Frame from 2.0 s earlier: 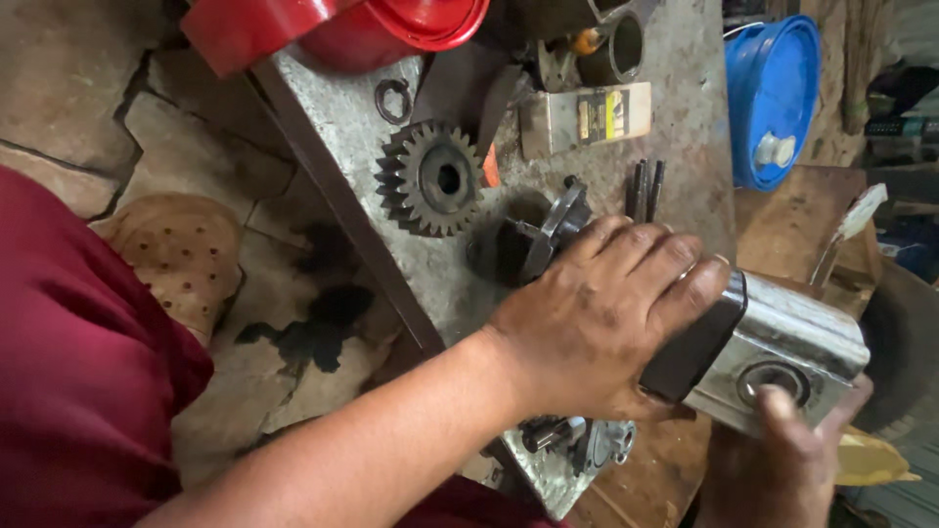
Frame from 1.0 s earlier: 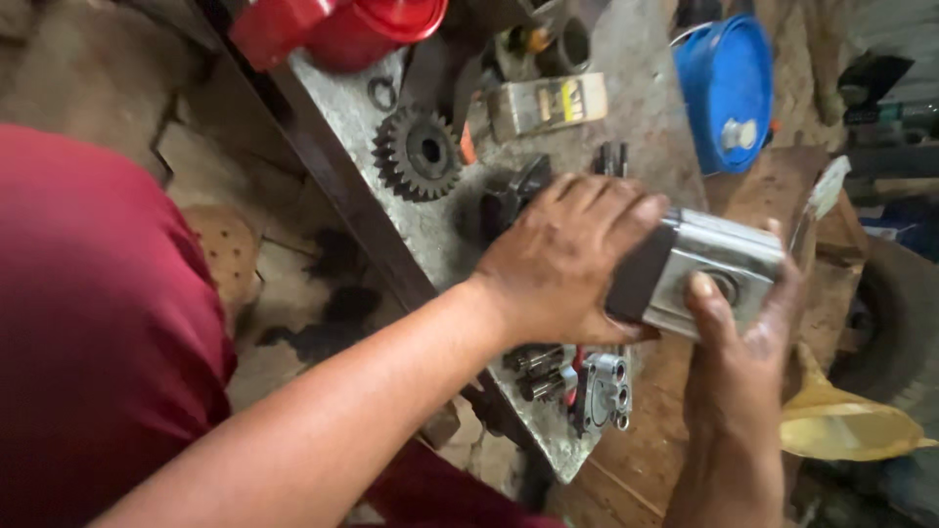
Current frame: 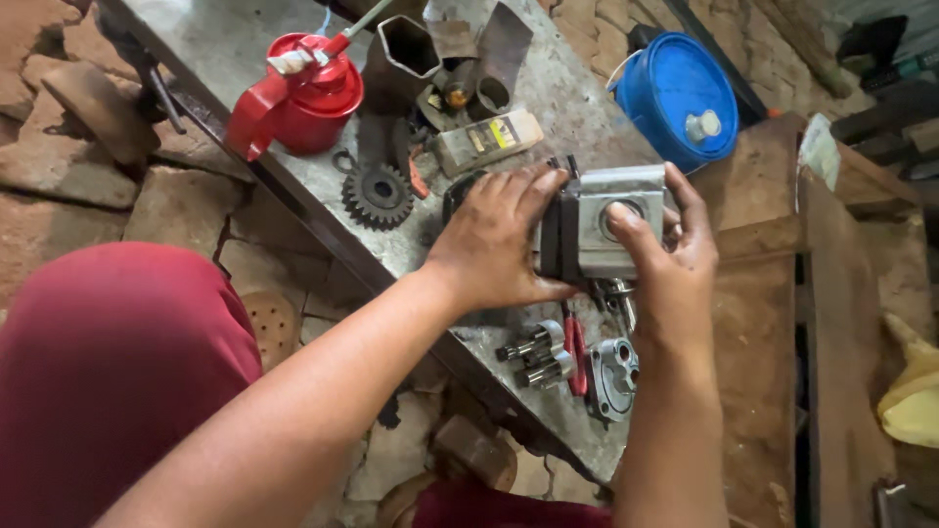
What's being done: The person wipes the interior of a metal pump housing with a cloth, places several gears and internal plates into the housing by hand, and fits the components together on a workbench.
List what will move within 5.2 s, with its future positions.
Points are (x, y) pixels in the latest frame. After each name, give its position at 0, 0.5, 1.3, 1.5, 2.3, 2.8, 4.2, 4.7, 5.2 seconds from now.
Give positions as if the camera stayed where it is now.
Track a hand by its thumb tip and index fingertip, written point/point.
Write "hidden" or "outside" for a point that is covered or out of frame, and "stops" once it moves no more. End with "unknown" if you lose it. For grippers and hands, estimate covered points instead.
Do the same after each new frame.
silver pump housing with figure-eight bore: (624, 221) (625, 222) (626, 225) (629, 232) (674, 267) (724, 284) (768, 337) (769, 347) (821, 372)
pump body with black plate and flange: (528, 227) (527, 226) (527, 227) (533, 228) (555, 233) (553, 228) (587, 213) (567, 223) (567, 223)
left hand: (571, 292)/(557, 168) (567, 291)/(577, 169) (569, 291)/(578, 175) unknown
right hand: (620, 214)/(664, 167) (624, 213)/(668, 169) (619, 227)/(670, 172) (619, 244)/(667, 176) (695, 262)/(693, 233) (745, 280)/(744, 244) (798, 341)/(776, 315) (820, 380)/(769, 323) (863, 386)/(802, 320)

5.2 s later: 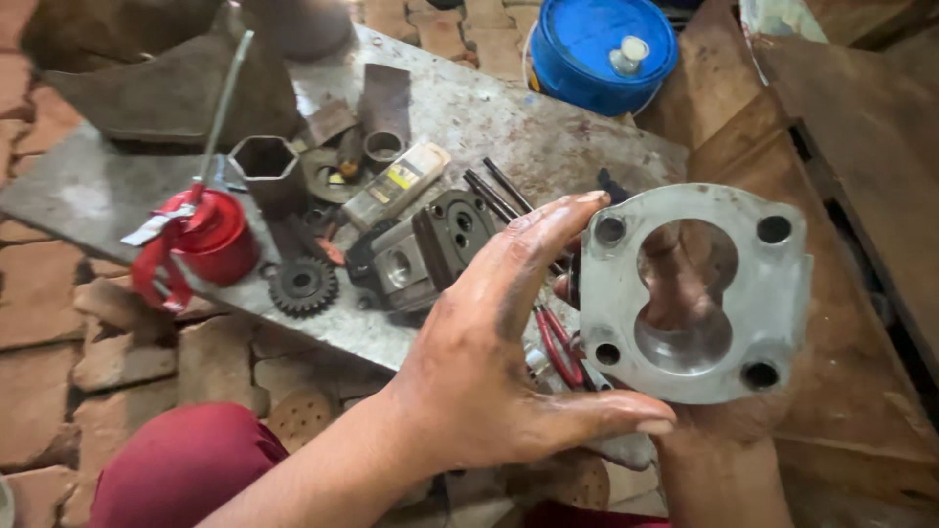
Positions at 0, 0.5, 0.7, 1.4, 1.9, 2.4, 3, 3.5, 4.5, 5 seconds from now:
silver pump housing with figure-eight bore: (694, 293) (638, 315) (626, 309) (563, 285) (515, 261) (519, 253) (575, 227) (559, 230) (498, 251) (497, 234)
pump body with black plate and flange: (418, 254) (418, 254) (418, 254) (418, 254) (418, 254) (418, 254) (418, 254) (418, 254) (413, 276) (423, 267)
left hand: (640, 424)/(582, 216) (530, 290)/(516, 256) (512, 280)/(502, 256) (457, 278)/(437, 237) (454, 280)/(415, 224) (508, 332)/(512, 285) (381, 205)/(350, 172) (346, 208)/(317, 184) (476, 336)/(421, 213) (483, 317)/(435, 190)
right hand: (796, 275)/(705, 227) (711, 287)/(636, 247) (676, 279)/(605, 246) (607, 235)/(543, 220) (623, 234)/(546, 211) (621, 233)/(560, 249) (593, 220)/(587, 194) (573, 216)/(564, 189) (487, 258)/(535, 202) (481, 256)/(534, 190)

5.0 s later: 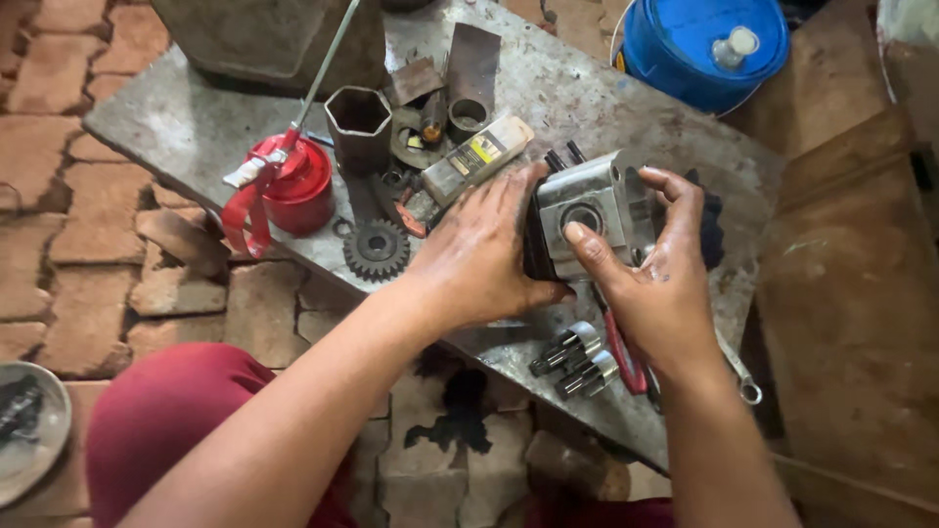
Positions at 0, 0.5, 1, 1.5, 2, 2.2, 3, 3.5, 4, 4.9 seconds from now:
silver pump housing with figure-eight bore: (594, 216) (598, 216) (591, 221) (585, 217) (580, 216) (583, 211) (577, 213) (583, 211) (584, 218) (573, 217)
right hand: (575, 235)/(639, 176) (566, 262)/(634, 173) (564, 265)/(626, 168) (557, 262)/(625, 163) (551, 259)/(616, 163) (555, 252)/(619, 161) (556, 231)/(614, 150) (561, 230)/(620, 139) (566, 207)/(594, 138) (554, 209)/(584, 126)

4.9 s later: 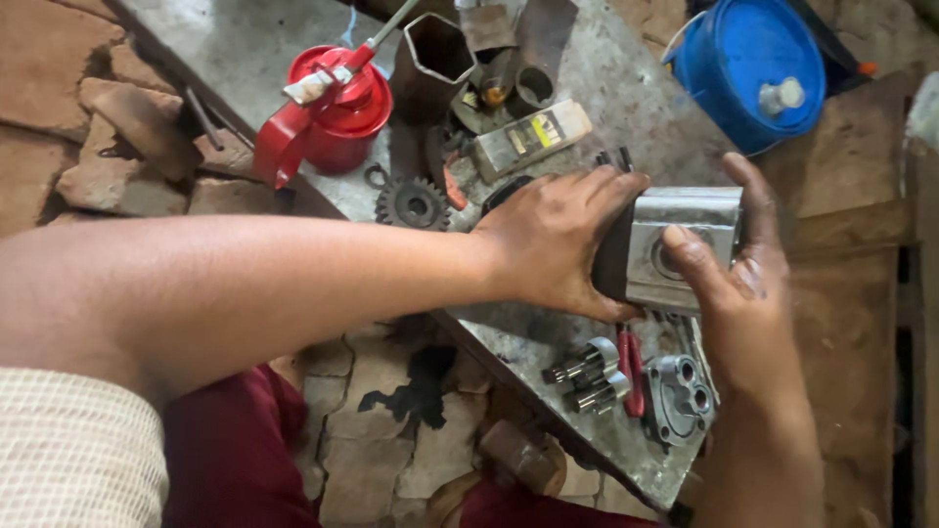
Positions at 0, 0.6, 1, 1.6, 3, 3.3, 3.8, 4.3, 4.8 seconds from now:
silver pump housing with figure-eight bore: (684, 248) (701, 252) (701, 249) (700, 251) (692, 247) (697, 244) (696, 245) (685, 247) (782, 241)
pump body with black plate and flange: (572, 243) (588, 245) (586, 243) (586, 244) (584, 245) (587, 243) (587, 244) (587, 248) (591, 242)
left hand: (632, 319)/(639, 178) (597, 320)/(622, 182) (602, 316)/(619, 178) (601, 315)/(619, 179) (591, 309)/(616, 175) (593, 311)/(612, 171) (587, 311)/(610, 175) (632, 321)/(644, 175) (626, 314)/(635, 173)
right hand: (673, 235)/(725, 156) (690, 243)/(745, 165) (687, 235)/(743, 161) (701, 235)/(767, 160) (656, 262)/(742, 164) (678, 257)/(751, 168) (685, 254)/(750, 181) (672, 252)/(751, 181) (780, 266)/(847, 189)

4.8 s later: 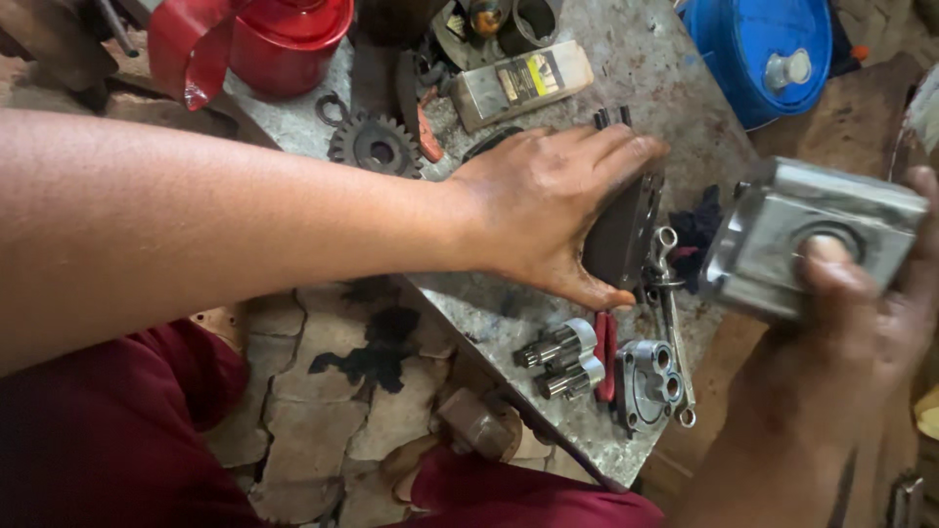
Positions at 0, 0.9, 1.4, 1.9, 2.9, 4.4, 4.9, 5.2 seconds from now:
silver pump housing with figure-eight bore: (814, 243) (791, 252) (777, 250) (760, 248) (752, 248) (743, 235) (711, 235) (697, 238)
right hand: (811, 274)/(903, 189) (897, 265)/(845, 226) (876, 263)/(835, 196) (850, 260)/(817, 185) (842, 255)/(803, 184) (799, 236)/(801, 170) (709, 250)/(788, 172) (684, 246)/(778, 175)

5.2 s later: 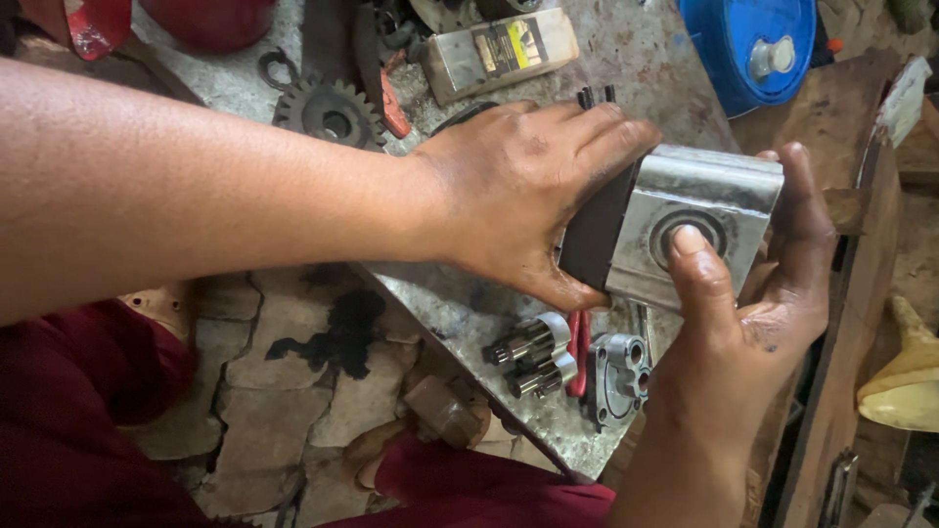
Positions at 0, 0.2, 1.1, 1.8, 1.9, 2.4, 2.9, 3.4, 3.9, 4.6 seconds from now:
silver pump housing with figure-eight bore: (693, 230) (696, 228) (712, 222) (704, 229) (705, 230) (705, 228) (696, 238) (738, 206) (703, 202) (714, 200)
pump body with black plate and flange: (558, 210) (559, 209) (554, 199) (568, 208) (567, 208) (565, 204) (568, 209) (593, 187) (588, 179) (597, 174)
left hand: (590, 298)/(646, 128) (592, 297)/(647, 124) (639, 131)/(631, 73) (570, 307)/(672, 116) (560, 292)/(664, 116) (565, 284)/(668, 121) (588, 296)/(674, 132) (636, 294)/(768, 101) (615, 278)/(752, 94) (618, 273)/(773, 87)
right hand: (679, 240)/(786, 163) (676, 236)/(786, 163) (684, 233)/(804, 161) (756, 252)/(803, 151) (730, 256)/(798, 154) (714, 247)/(792, 152) (780, 259)/(799, 151) (887, 245)/(857, 127) (602, 345)/(620, 289) (528, 349)/(561, 310)

